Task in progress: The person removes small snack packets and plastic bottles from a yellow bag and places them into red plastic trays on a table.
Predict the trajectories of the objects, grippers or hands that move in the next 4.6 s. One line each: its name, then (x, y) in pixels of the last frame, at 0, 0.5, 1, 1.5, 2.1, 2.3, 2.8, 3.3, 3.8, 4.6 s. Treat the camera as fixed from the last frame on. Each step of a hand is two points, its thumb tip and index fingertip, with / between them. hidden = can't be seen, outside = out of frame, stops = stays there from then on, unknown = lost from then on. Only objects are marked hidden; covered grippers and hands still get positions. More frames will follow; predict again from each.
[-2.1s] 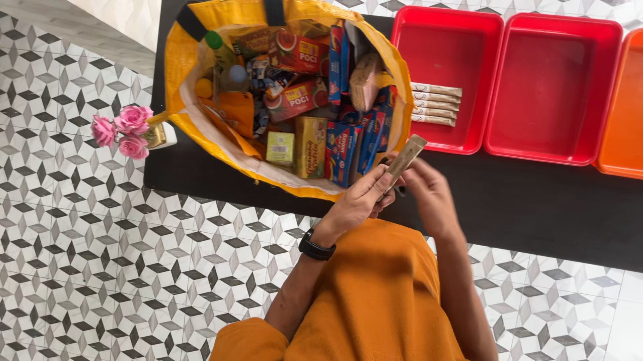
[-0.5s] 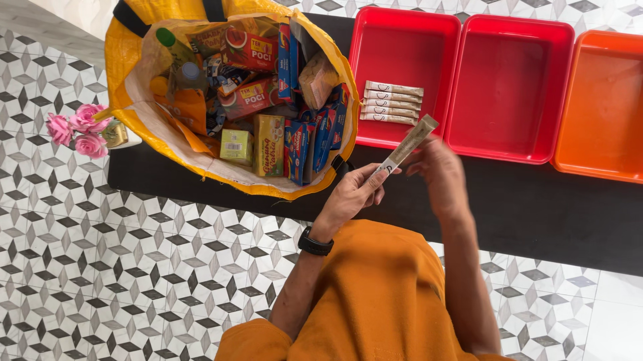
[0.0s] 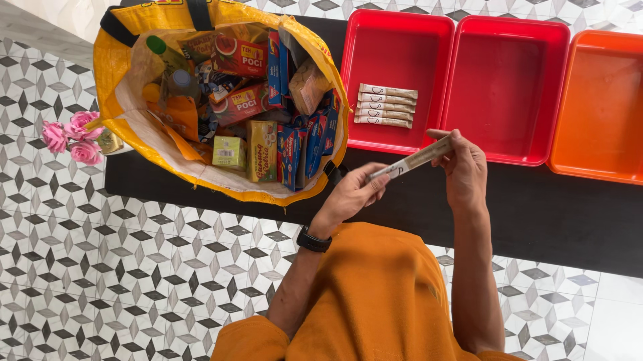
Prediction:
beige stick sachet: (410, 161) (417, 135) (414, 118) (412, 89) (394, 82) (390, 86) stops
left hand: (386, 177)/(394, 174) (384, 143)/(384, 147) (382, 117)/(384, 126) (386, 89)/(389, 93) (370, 85)/(368, 83) (369, 94)/(364, 83) (373, 107)/(378, 87) (374, 109)/(375, 89) (373, 110)/(375, 89) (393, 109)/(391, 89)
right hand: (457, 131)/(431, 134) (467, 126)/(454, 130) (447, 121)/(436, 131) (435, 90)/(426, 98) (415, 85)/(415, 85) (408, 86)/(409, 87) (395, 90)/(395, 84) (393, 91)/(392, 87) (393, 90)/(392, 88) (402, 101)/(403, 92)

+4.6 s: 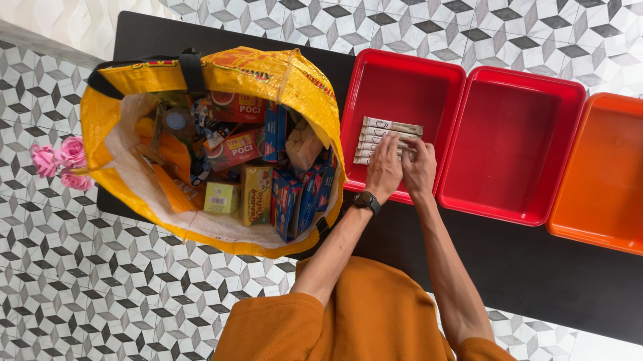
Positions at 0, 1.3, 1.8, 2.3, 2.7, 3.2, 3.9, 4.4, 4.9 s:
beige stick sachet: hidden hidden hidden hidden (163, 193) (188, 215) (233, 242) (291, 266) (347, 270)
left hand: (395, 152)/(395, 131) (248, 231)/(252, 214) (155, 140)/(144, 123) (136, 144)/(121, 125) (152, 218)/(152, 194) (179, 232)/(196, 230) (235, 247)/(249, 239) (292, 259)/(302, 257) (345, 272)/(350, 268)
right hand: (405, 147)/(407, 138) (272, 231)/(272, 219) (230, 209)/(236, 200) (205, 202)/(212, 193) (180, 204)/(183, 193) (188, 219)/(190, 223) (226, 244)/(222, 238) (303, 250)/(294, 238) (358, 274)/(351, 260)

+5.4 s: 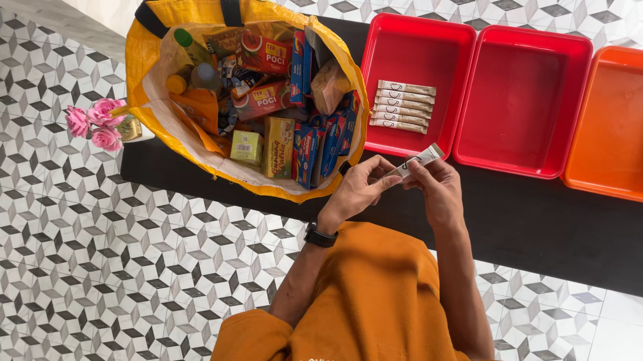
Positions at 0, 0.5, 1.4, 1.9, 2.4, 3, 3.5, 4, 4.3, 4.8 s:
beige stick sachet: (407, 168) (402, 144) (414, 144) (447, 138) (432, 131) (415, 115) (403, 92) (399, 89) stops
left hand: (399, 179)/(394, 176) (383, 143)/(383, 132) (408, 159)/(414, 163) (399, 144)/(401, 149) (404, 117)/(409, 119) (407, 113)/(406, 111) (383, 91)/(374, 93) (390, 110)/(389, 88) stops
right hand: (415, 162)/(408, 159) (439, 149)/(429, 150) (427, 165)/(419, 156) (472, 126)/(447, 126) (454, 133)/(449, 132) (442, 116)/(440, 120) (425, 91)/(423, 94) (413, 86)/(419, 87) (405, 87)/(407, 83) (403, 90)/(405, 88)

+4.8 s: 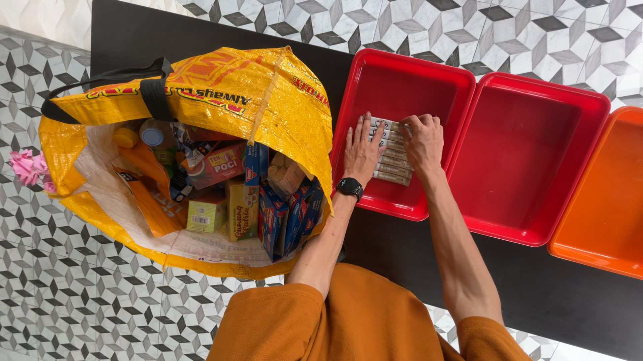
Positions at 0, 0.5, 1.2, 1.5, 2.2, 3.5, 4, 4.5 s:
beige stick sachet: (392, 125) (392, 128) (391, 132) (403, 138) stops
green bottle with yellow label: (146, 88) (146, 88) (146, 88) (146, 88) (146, 88) (148, 108) (152, 138) (231, 268)
left hand: (385, 146)/(383, 121) (384, 147)/(383, 122) (384, 150)/(382, 124) (407, 160)/(409, 138) (185, 219)/(191, 201) (104, 156)/(114, 146) (106, 154)/(123, 147) (209, 301)/(189, 250)
right hand: (401, 127)/(404, 124) (401, 130)/(403, 126) (401, 134)/(404, 125) (413, 165)/(413, 157) (261, 236)/(254, 225) (120, 122)/(124, 102) (153, 160)/(173, 166) (236, 268)/(254, 270)

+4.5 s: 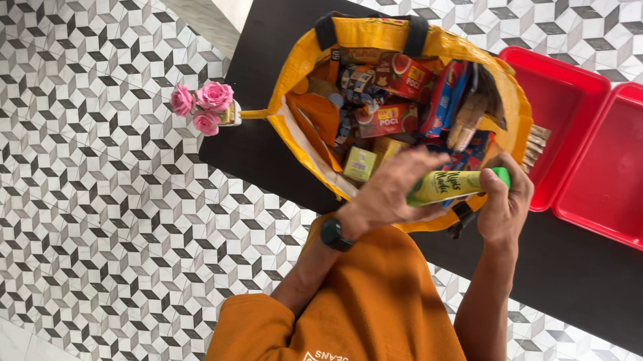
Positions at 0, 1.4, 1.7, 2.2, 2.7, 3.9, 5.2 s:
green bottle with yellow label: (450, 186) (600, 258) (611, 257) (597, 247) (550, 231) (577, 227) (595, 142)
left hand: (442, 207)/(441, 156) (629, 208)/(631, 213) outside/(638, 215) (621, 209)/(604, 196) (578, 200)/(566, 187) (617, 203)/(613, 200) (609, 144)/(592, 134)
right hand: (490, 172)/(488, 183) (579, 276)/(536, 254) (582, 270)/(583, 237) outside outside (532, 244)/(532, 214) (546, 176)/(567, 154)

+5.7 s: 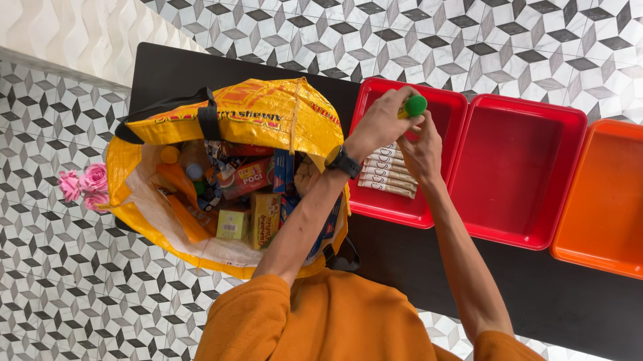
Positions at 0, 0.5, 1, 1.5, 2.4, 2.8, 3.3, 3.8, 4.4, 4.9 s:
green bottle with yellow label: (407, 111) (394, 98) (390, 94) (390, 96) (376, 93) stops
left hand: (421, 119)/(417, 97) (401, 97)/(399, 77) (394, 95)/(396, 78) (393, 98)/(394, 79) (371, 222)/(374, 198) (244, 249)/(247, 235) (189, 241)/(181, 221) (181, 222)/(180, 207) (155, 215)/(151, 200) (158, 211)/(148, 193)
right hand: (394, 131)/(411, 111) (378, 108)/(395, 91) (381, 121)/(398, 99) (384, 116)/(396, 97) (380, 194)/(383, 182) (324, 261)/(325, 256) (232, 260)/(236, 253) (197, 254)/(198, 226) (201, 251)/(208, 224) (183, 202)/(181, 188)

